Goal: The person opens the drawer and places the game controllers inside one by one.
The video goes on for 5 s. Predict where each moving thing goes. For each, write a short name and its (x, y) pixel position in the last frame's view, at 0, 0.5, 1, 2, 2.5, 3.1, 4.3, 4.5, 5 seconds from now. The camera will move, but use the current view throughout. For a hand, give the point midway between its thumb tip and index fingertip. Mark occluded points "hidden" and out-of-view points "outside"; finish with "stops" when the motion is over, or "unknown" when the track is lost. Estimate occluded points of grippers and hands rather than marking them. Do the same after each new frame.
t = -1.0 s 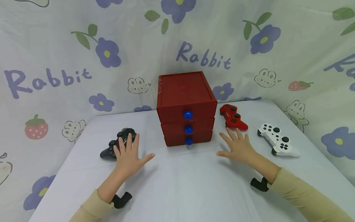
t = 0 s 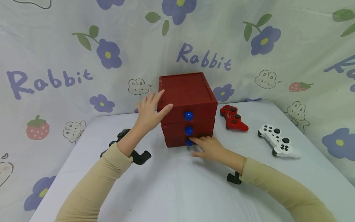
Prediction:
red drawer with blue knob: (188, 139) (188, 139) (188, 139) (188, 143) (188, 145) (188, 148) (190, 153) (190, 154) (191, 157)
right hand: (185, 148) (180, 147) (181, 145) (181, 150) (182, 153) (182, 157) (184, 165) (184, 167) (185, 171)

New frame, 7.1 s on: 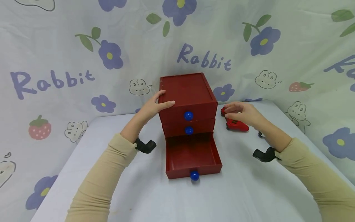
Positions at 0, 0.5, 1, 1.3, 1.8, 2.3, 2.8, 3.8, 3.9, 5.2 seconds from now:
red game controller: (234, 120) (234, 120) (232, 119) (232, 118) (233, 117) (234, 116) (236, 120) (232, 139) (228, 141) (191, 151)
right hand: (219, 112) (228, 105) (226, 112) (226, 112) (227, 112) (228, 110) (229, 115) (223, 137) (218, 140) (182, 152)

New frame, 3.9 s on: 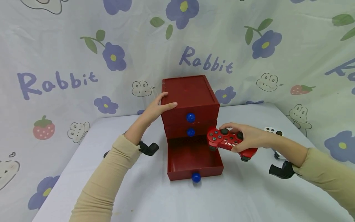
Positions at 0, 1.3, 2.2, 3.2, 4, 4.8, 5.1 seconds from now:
red drawer with blue knob: (194, 164) (194, 164) (194, 164) (194, 164) (194, 164) (193, 158) (192, 154)
red game controller: (231, 142) (194, 152) (192, 149) (192, 143) stops
right hand: (220, 141) (184, 153) (182, 150) (193, 166) (187, 180) (187, 171) (185, 165)

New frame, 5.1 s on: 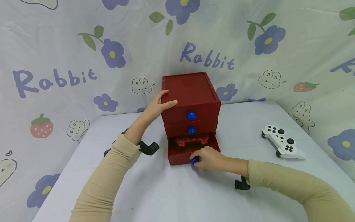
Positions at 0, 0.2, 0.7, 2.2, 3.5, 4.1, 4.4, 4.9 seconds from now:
red drawer with blue knob: (192, 154) (192, 151) (191, 144) stops
right hand: (186, 164) (185, 159) (185, 151) (186, 147) (192, 130) (183, 132) stops

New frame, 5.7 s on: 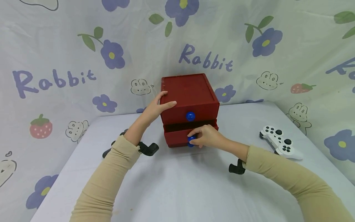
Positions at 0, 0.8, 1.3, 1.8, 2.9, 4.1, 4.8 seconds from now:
red drawer with blue knob: (190, 136) (191, 138) (191, 141) (192, 143) (194, 149) (195, 156) (196, 157)
right hand: (183, 141) (184, 147) (185, 150) (186, 155) (189, 165) (190, 176) (192, 175)

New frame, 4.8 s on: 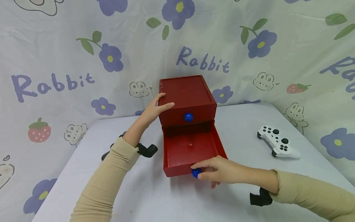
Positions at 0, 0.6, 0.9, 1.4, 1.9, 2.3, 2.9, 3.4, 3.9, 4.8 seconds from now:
right hand: (190, 175) (208, 149) (222, 133) (245, 114) (259, 111) (265, 115) (264, 126) (265, 131) (264, 134) (262, 130)

